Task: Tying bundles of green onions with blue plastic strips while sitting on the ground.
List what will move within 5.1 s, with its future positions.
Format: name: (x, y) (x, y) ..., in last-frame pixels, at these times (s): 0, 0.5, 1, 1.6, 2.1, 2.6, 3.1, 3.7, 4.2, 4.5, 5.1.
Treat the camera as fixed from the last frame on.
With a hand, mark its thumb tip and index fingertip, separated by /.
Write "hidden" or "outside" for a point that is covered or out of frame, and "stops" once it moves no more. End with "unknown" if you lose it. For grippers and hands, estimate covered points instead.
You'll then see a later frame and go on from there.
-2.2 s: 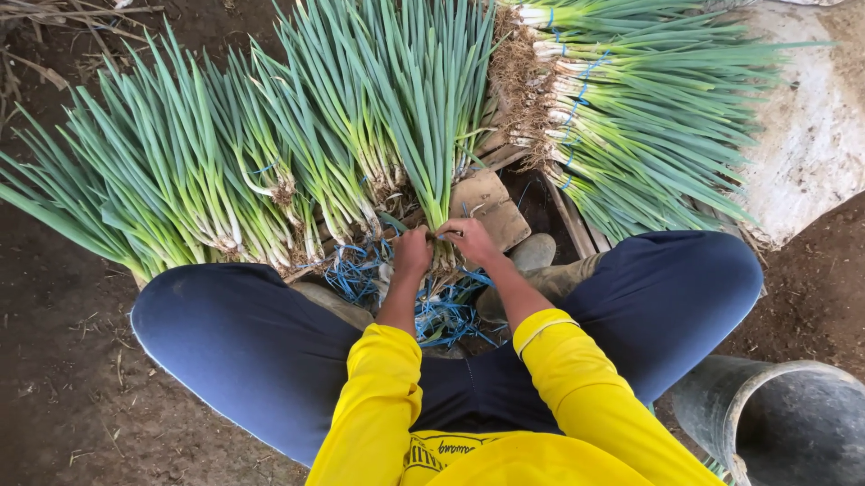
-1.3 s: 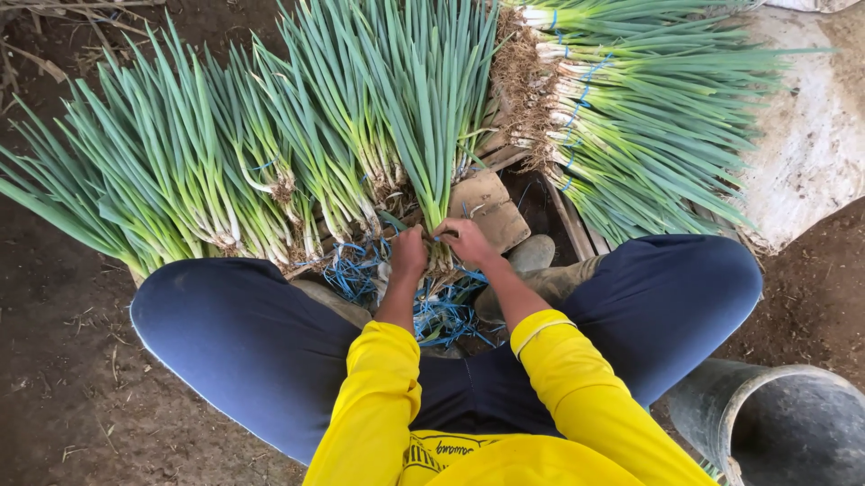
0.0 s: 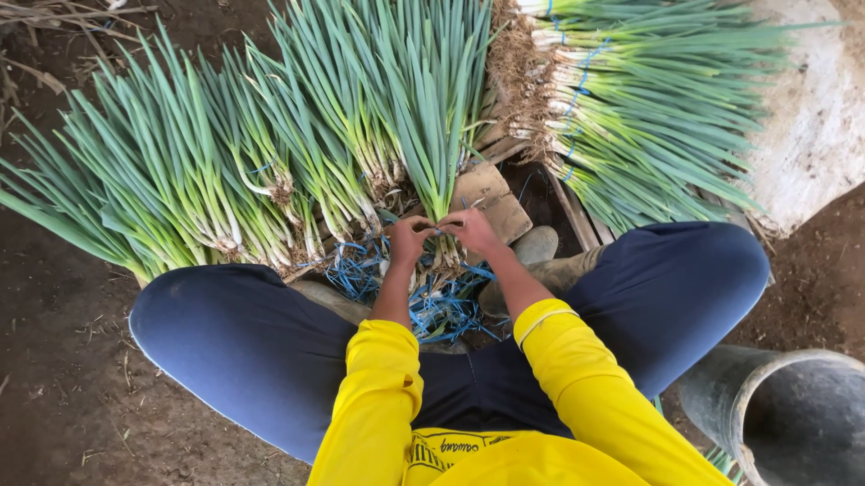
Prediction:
left hand: (434, 228)/(433, 223) (432, 227)/(432, 227) (431, 229)/(430, 229) (428, 225)/(429, 228) (427, 224)/(429, 228) (429, 225)/(429, 227) (428, 225)/(429, 227) (429, 226)/(429, 228) (427, 224)/(429, 226) (427, 225)/(425, 225) (418, 221)/(421, 222)

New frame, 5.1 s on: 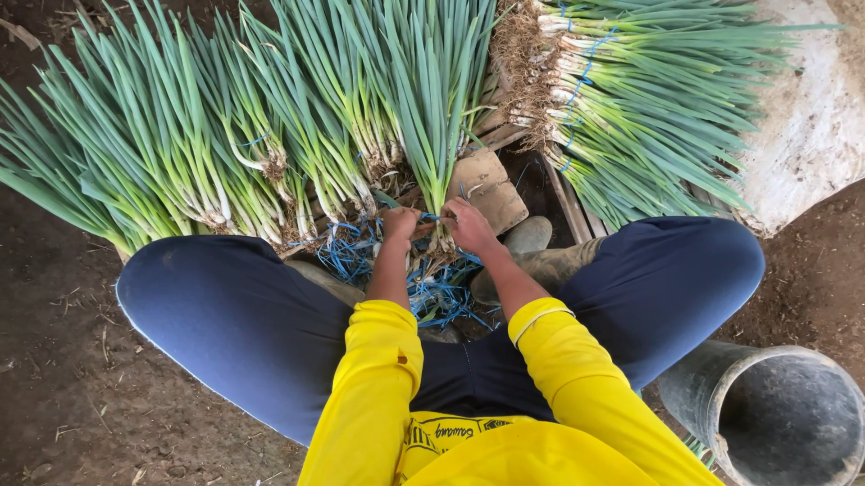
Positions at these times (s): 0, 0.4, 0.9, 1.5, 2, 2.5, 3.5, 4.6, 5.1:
bunch of green onions: (431, 124) (432, 120) (434, 125) (426, 122) (420, 122) (569, 28) outside (655, 35) (655, 35)
blue plastic tie: (430, 219) (431, 218) (433, 223) (426, 215) (418, 207) (447, 116) (562, 10) (595, 39) (595, 39)
left hand: (418, 209)/(421, 210) (421, 209)/(422, 211) (425, 210)/(417, 216) (432, 213)/(410, 217) (439, 210)/(416, 203) (440, 154)/(433, 91) (386, 135)/(384, 97) (311, 123)/(300, 94) (316, 127)/(310, 100)
right hand: (439, 219)/(445, 217) (448, 220)/(449, 221) (442, 203)/(456, 209) (437, 190)/(445, 220) (441, 162)/(442, 170) (463, 89)/(494, 80) outside/(601, 14) (367, 230)/(362, 225) (359, 205)/(366, 209)

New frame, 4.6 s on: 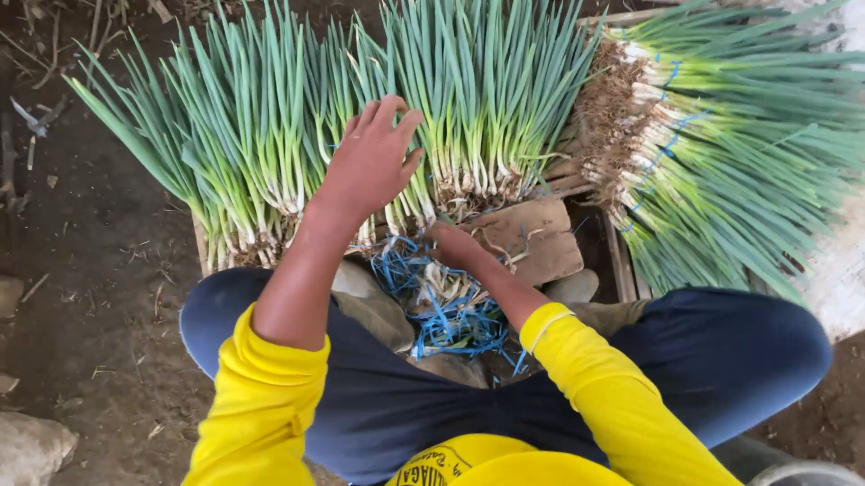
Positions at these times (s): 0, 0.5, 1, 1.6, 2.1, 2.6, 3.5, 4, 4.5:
thin blue plastic strip: hidden hidden (519, 234) (521, 195) (577, 166) (613, 147) (570, 199) (554, 209) (524, 197)
left hand: (416, 152)/(414, 122) (426, 163)/(426, 135) (503, 195)/(506, 174) (486, 183)/(495, 189) (476, 171)/(486, 176) (462, 168)/(471, 170) (499, 207)/(511, 198) (505, 207)/(516, 204) (466, 172)/(470, 166)
right hand: (427, 250)/(424, 242) (429, 226)/(433, 231) (510, 220)/(508, 219) (549, 203)/(540, 197) (680, 163)/(674, 151) (738, 161)/(781, 142) (632, 189)/(619, 188) (587, 220)/(573, 190) (541, 234)/(540, 217)

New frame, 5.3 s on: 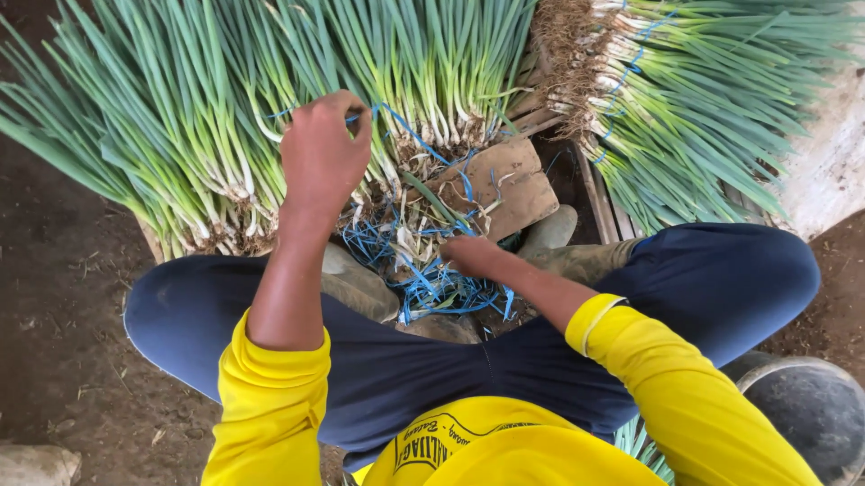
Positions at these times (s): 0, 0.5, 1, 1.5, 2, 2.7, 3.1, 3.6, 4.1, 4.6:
thin blue plastic strip: (423, 144) (356, 152) (333, 173) hidden hidden hidden hidden hidden hidden hidden
wide blue plastic strip: hidden hidden (373, 227) (481, 164) (477, 143) (463, 115) (455, 129) (456, 126) (457, 112) (447, 140)
left hand: (360, 114)/(362, 114) (306, 142)/(303, 139) (278, 166)/(286, 169) (380, 186)/(370, 153) (470, 133)/(464, 129) (452, 95)/(455, 92) (446, 90)/(449, 87) (441, 90)/(440, 86) (435, 85)/(438, 86) (443, 93)/(449, 97)
right hand: (451, 264)/(449, 262) (407, 255)/(412, 255) (364, 215)/(374, 213) (477, 125)/(479, 119) (464, 103)/(468, 97) (466, 107)/(468, 102) (456, 112)/(459, 110) (455, 92)/(452, 93) (463, 75)/(453, 79) (457, 75)/(458, 69)

